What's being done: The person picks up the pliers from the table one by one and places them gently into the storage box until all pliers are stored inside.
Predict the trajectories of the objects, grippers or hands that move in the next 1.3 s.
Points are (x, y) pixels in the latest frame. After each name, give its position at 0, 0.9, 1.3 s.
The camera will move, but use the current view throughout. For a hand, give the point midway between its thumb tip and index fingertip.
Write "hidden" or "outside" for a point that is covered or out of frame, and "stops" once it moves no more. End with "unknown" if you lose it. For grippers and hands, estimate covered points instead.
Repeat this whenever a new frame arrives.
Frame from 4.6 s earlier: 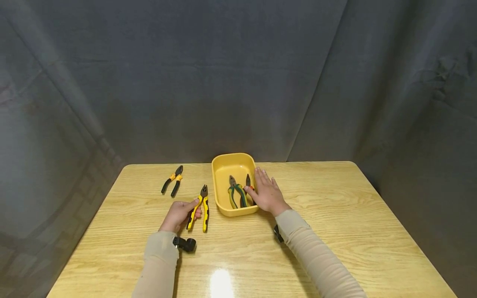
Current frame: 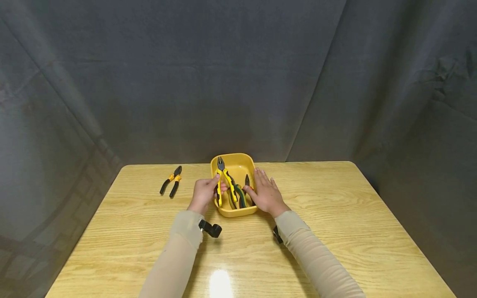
left hand: (222, 179) (229, 179) (233, 179)

